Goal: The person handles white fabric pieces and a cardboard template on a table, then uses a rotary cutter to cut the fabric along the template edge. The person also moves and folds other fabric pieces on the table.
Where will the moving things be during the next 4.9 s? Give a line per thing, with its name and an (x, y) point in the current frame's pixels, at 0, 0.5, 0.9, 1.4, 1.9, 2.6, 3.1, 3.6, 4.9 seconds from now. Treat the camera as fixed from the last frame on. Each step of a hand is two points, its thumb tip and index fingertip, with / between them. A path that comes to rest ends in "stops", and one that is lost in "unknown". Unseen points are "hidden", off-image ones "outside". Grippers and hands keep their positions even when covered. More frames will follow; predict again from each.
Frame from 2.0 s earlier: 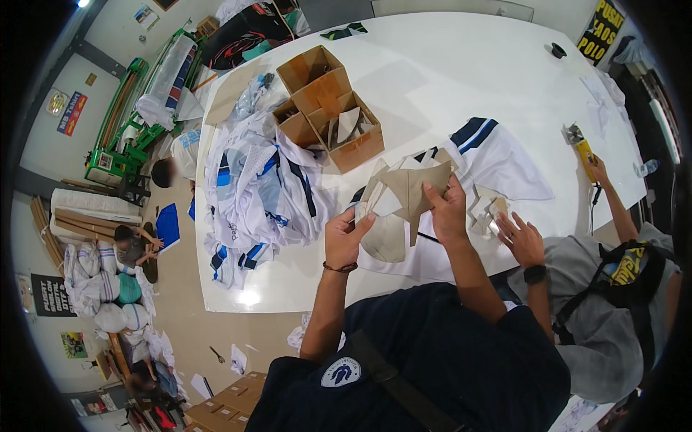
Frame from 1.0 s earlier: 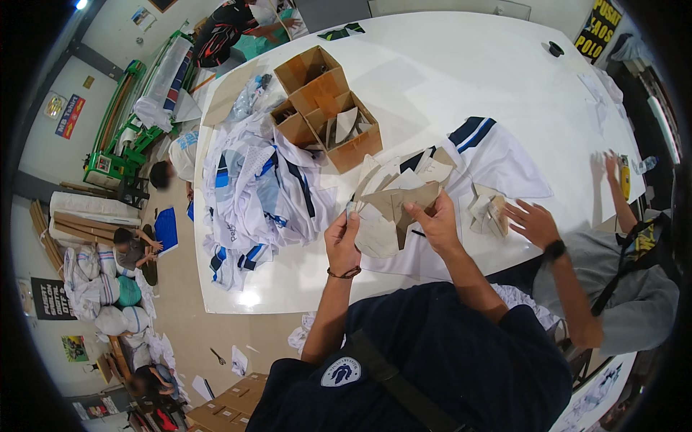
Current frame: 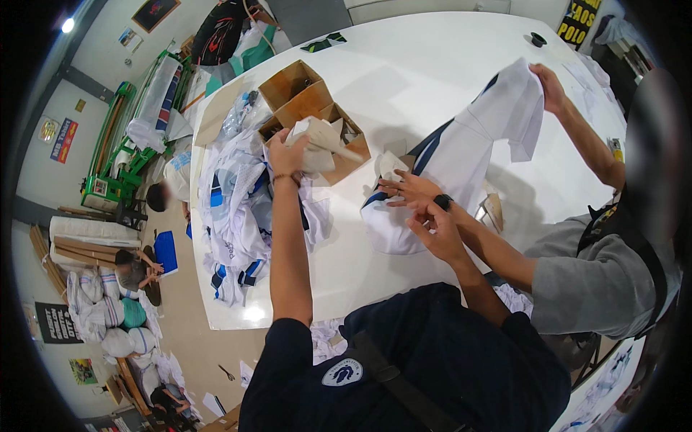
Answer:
bunch of large cardboard templates: (319, 144) (335, 134) stops
white fabric with navy stripe: (465, 151) (486, 149) (483, 154) (491, 148) (521, 100) (536, 162) stops
small stack of curved templates: (492, 212) (492, 212) (492, 212) (492, 212) (492, 212) (498, 222) (421, 248) (396, 243) (401, 238)
brown curved cardboard template: hidden hidden hidden hidden (428, 207) (407, 208) stops
left hand: (301, 132)/(289, 131) (405, 191)/(401, 177) (422, 235)/(421, 221) (414, 186)/(414, 186) (448, 128)/(449, 125) (413, 235)/(416, 217) (422, 229)/(430, 222) (377, 221)/(401, 217) (381, 214)/(410, 209)
right hand: (409, 223)/(410, 210) (430, 265)/(431, 256) (490, 216)/(491, 208) (511, 222)/(520, 211) (485, 237)/(486, 203) (499, 228)/(510, 211) (455, 229)/(462, 219) (470, 222)/(487, 208) (443, 236)/(445, 235)

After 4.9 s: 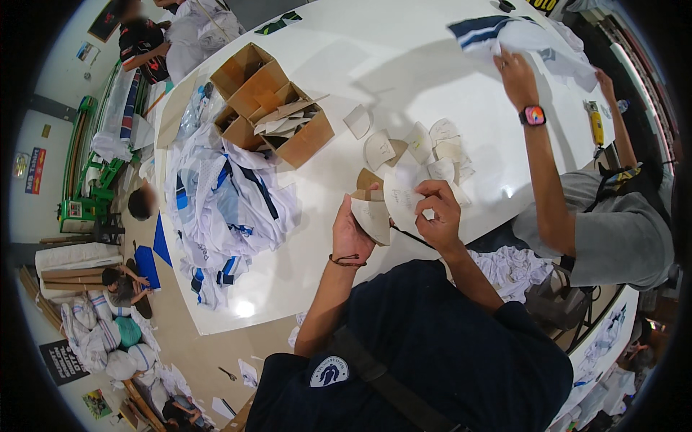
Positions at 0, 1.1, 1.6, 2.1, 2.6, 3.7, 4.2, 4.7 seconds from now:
small stack of curved templates: (371, 218) (354, 228) (352, 229) (345, 232) (322, 208) hidden hidden hidden
white template with handwriting: hidden (439, 171) (408, 165) (397, 163) (392, 164) (357, 189) (352, 196) (331, 226)
left hand: (345, 195)/(376, 186) (343, 208)/(354, 198) (344, 210)/(352, 200) (343, 216)/(344, 203) (324, 208)/(318, 188) (348, 182)/(352, 166) (322, 183)/(344, 174) (304, 214)/(323, 205)
right hand: (415, 210)/(417, 210) (434, 179)/(441, 173) (429, 170)/(415, 171) (418, 170)/(403, 172) (413, 170)/(398, 172) (408, 147)/(420, 133) (366, 175)/(383, 142) (433, 152)/(460, 136)

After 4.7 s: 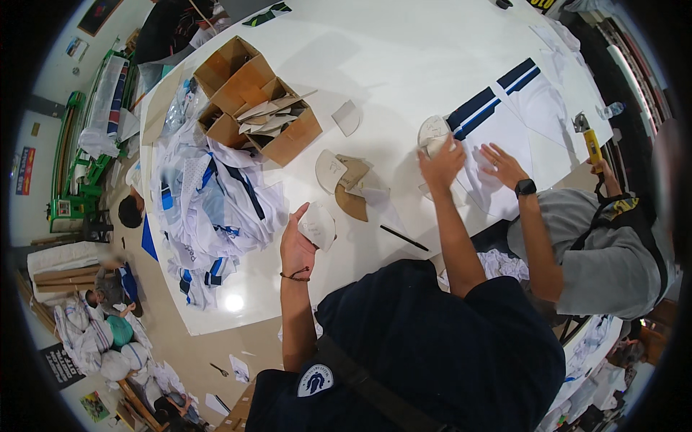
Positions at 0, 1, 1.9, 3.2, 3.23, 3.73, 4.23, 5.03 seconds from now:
white template with handwriting: (318, 227) (325, 231) (329, 235) stops
bunch of pale cardboard templates: (434, 135) (417, 141) (443, 149) (446, 141) (449, 140) (445, 127) (426, 132) (417, 198)
left hand: (290, 215)/(310, 204) (301, 219)/(316, 208) (310, 221)/(322, 213) stops
right hand: (424, 150)/(452, 134) (417, 142)/(436, 130) (461, 145)/(467, 130) (440, 154)/(446, 144) (441, 152)/(447, 142) (444, 139)/(444, 124) (424, 144)/(430, 127) (415, 213)/(430, 198)

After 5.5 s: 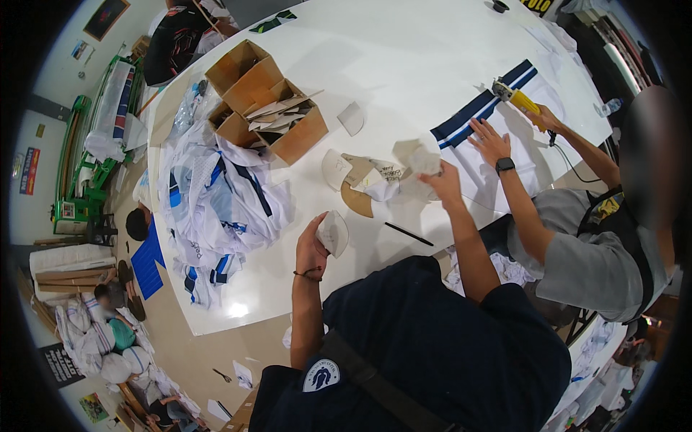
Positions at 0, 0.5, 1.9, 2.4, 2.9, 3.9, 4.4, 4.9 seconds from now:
white template with handwriting: (333, 233) (331, 236) (311, 245) (315, 249) (315, 251) (312, 253) (315, 246) (328, 242)
bunch of pale cardboard templates: (417, 162) (438, 157) (391, 95) (286, 32) (269, 121) stops
left hand: (316, 220)/(328, 213) (313, 223)/(326, 217) (299, 238)/(302, 228) (299, 244)/(303, 233) (299, 243)/(306, 234) (302, 245)/(307, 236) (299, 237)/(310, 229) (311, 232)/(322, 225)
right hand: (418, 175)/(425, 160) (433, 163)/(439, 158) (417, 107)/(403, 85) (299, 42)/(298, 27) (286, 133)/(274, 107) (268, 94)/(283, 82) (382, 187)/(387, 176) (463, 229)/(465, 222)

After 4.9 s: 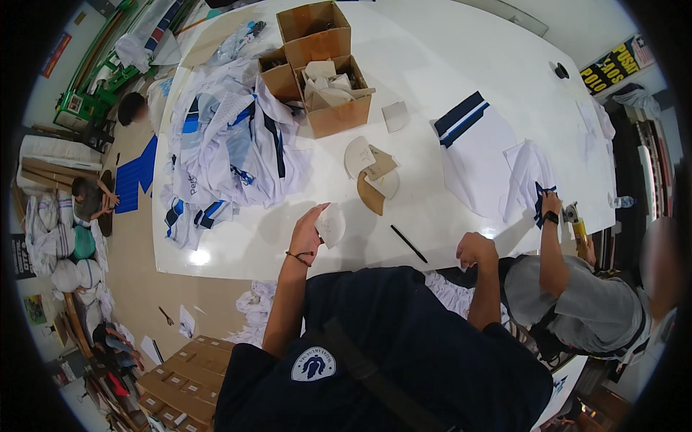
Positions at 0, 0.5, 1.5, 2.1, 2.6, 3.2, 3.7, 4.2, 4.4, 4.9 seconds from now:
black pen: (409, 244) (392, 235) (393, 243) stops
white template with handwriting: (331, 225) (332, 224) (326, 226) (324, 225) (323, 225) (324, 222) (320, 224) (313, 226) (308, 228) (318, 219)
bunch of fan-shaped templates: (370, 163) (370, 163) (370, 163) (360, 167) (384, 169) (355, 185) (385, 127) (324, 65) (322, 84) (322, 84)
brown curved cardboard template: (370, 195) (370, 195) (370, 195) (370, 195) (370, 195) (362, 215) (373, 161) (329, 95) hidden hidden
left hand: (318, 208)/(331, 205) (319, 208)/(330, 204) (311, 210)/(323, 206) (310, 210)/(323, 205) (309, 211)/(322, 206) (310, 207)/(322, 204) (308, 210)/(320, 206) (300, 213)/(311, 208) (293, 216)/(304, 210) (309, 210)/(312, 200)
right hand: (457, 259)/(461, 253) (393, 243)/(394, 230) (412, 184)/(414, 176) (368, 186)/(386, 161) (383, 184)/(388, 173) (363, 204)/(372, 184) (392, 142)/(393, 122) (330, 72)/(340, 56) (358, 58)/(370, 52) (397, 115)/(408, 102)

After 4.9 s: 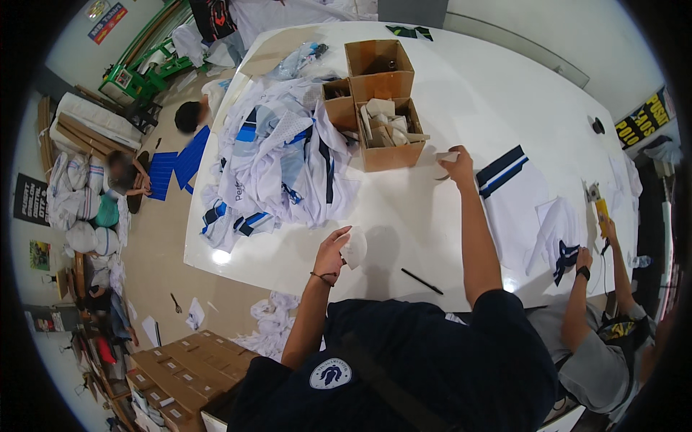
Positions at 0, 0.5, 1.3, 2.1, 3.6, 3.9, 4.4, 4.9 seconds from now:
black pen: (422, 281) (422, 281) (446, 295) (471, 401) outside outside outside outside
white template with handwriting: (354, 247) (354, 250) (385, 272) hidden hidden hidden hidden hidden
small grey curved template: (447, 157) (395, 122) hidden hidden hidden hidden hidden hidden
left hand: (347, 237)/(351, 229) (350, 246)/(351, 232) (399, 261)/(401, 265) (394, 329)/(389, 320) outside outside outside outside
right hand: (440, 159)/(452, 147) (405, 140)/(414, 128) (433, 302)/(442, 299) (462, 384)/(464, 379) outside outside outside outside

